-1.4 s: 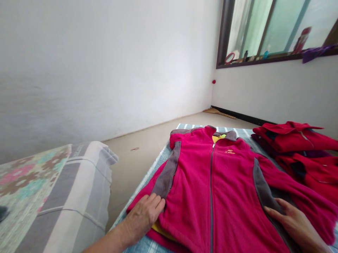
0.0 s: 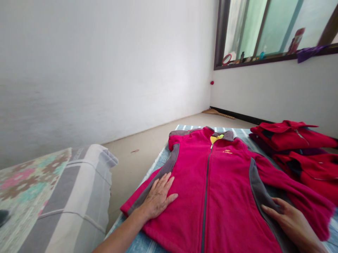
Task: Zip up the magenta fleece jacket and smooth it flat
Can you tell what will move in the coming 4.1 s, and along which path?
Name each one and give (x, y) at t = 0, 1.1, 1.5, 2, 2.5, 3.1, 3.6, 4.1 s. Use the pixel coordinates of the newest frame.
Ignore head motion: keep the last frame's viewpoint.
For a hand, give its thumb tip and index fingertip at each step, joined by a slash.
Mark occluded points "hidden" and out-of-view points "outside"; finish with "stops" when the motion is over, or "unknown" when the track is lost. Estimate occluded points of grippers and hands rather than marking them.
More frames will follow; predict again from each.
left hand: (177, 194)/(175, 178) (172, 186)/(169, 187) (174, 188)/(172, 185) (176, 190)/(179, 186) (176, 184)/(179, 177) (165, 183)/(171, 179) (151, 191)/(148, 188) (171, 170)/(168, 172)
right hand: (261, 203)/(263, 201) (162, 237)/(166, 228) (163, 237)/(166, 229) (160, 238)/(166, 228) (160, 244)/(166, 229) (160, 245)/(163, 228) (148, 237)/(148, 214) (152, 198)/(163, 161)

